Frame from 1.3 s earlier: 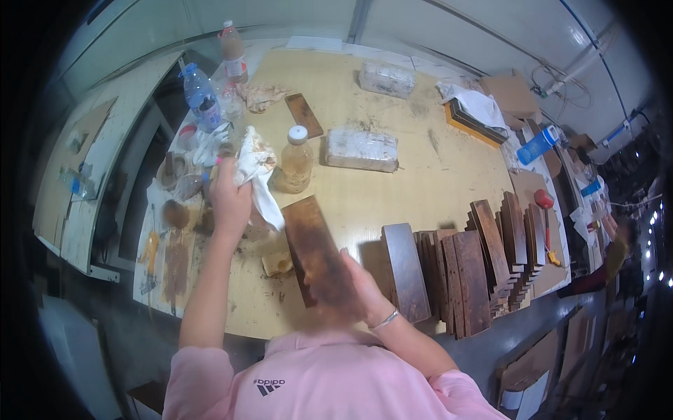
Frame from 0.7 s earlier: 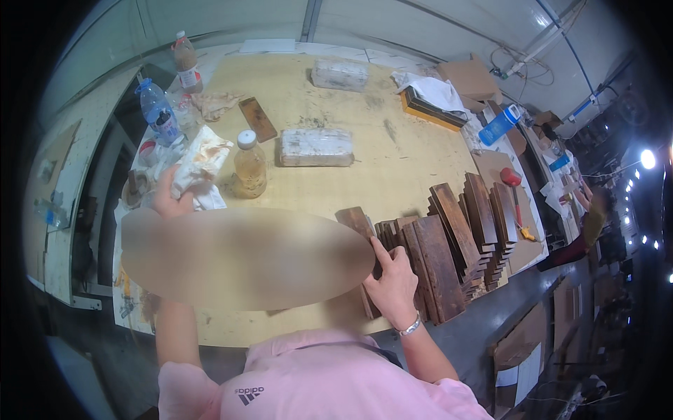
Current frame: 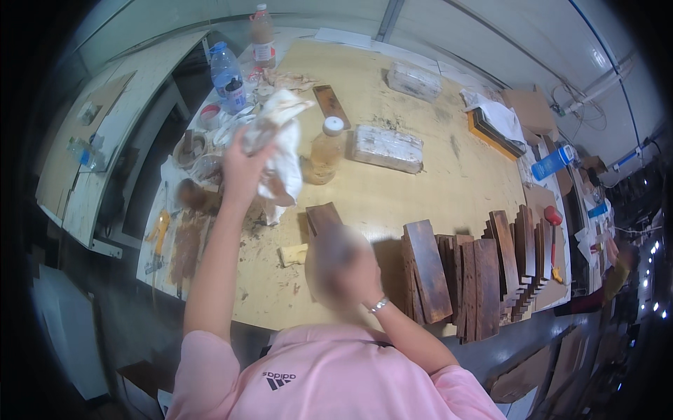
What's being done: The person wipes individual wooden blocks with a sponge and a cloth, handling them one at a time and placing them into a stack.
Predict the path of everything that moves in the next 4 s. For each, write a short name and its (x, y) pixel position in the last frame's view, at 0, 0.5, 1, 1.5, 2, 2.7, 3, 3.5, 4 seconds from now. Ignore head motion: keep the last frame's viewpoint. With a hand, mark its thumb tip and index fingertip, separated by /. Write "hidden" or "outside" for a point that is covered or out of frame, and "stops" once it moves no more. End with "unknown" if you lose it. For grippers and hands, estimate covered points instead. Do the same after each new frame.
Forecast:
stained white cloth: (280, 147) (296, 188) stops
yellow sponge: (293, 254) (297, 252) (341, 298) (338, 275) (334, 294) (362, 274) (285, 198) (289, 216) (232, 241)
dark wooden block: (329, 233) (359, 259) (354, 255) (342, 260) (375, 226) (351, 262) (349, 276) (359, 279) (365, 265)
left hand: (272, 147)/(264, 132) (288, 260)/(288, 244) (328, 307)/(338, 288) (318, 280)/(335, 262) (319, 305)/(337, 294) (344, 274)/(350, 250) (294, 221)/(288, 195) (287, 232)/(283, 207) (279, 213)/(271, 188)
right hand: (333, 257)/(343, 247) (363, 267)/(360, 257) (360, 268)/(356, 252) (356, 279)/(350, 259) (378, 240)/(377, 219) (342, 277)/(320, 279) (343, 285)/(318, 281) (354, 284)/(329, 289) (372, 273)/(374, 263)

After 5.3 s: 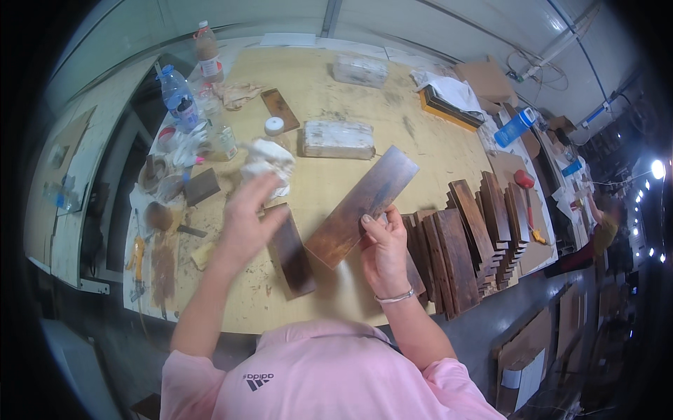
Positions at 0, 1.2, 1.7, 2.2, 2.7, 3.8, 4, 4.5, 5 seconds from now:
stained white cloth: (267, 166) (259, 192) stops
yellow sponge: (203, 255) (207, 256) (317, 294) (258, 241) (212, 193) (300, 282) (265, 228) (243, 240) (242, 248)
dark wooden block: (362, 207) (309, 249) (293, 247) hidden hidden (322, 226) (306, 254) (394, 245) (399, 247)
left hand: (275, 209)/(272, 178) (207, 263)/(203, 252) (297, 301)/(295, 285) (293, 265)/(288, 247) (222, 206)/(213, 192) (287, 291)/(281, 275) (262, 245)/(252, 227) (238, 254)/(229, 238) (239, 259)/(231, 245)
right hand: (363, 217)/(375, 200) (327, 239)/(295, 247) (312, 239)/(287, 251) (308, 250)/(289, 260) (313, 267)/(290, 268) (338, 222)/(306, 233) (322, 246)/(295, 263) (405, 249)/(408, 221) (289, 275)/(308, 245)

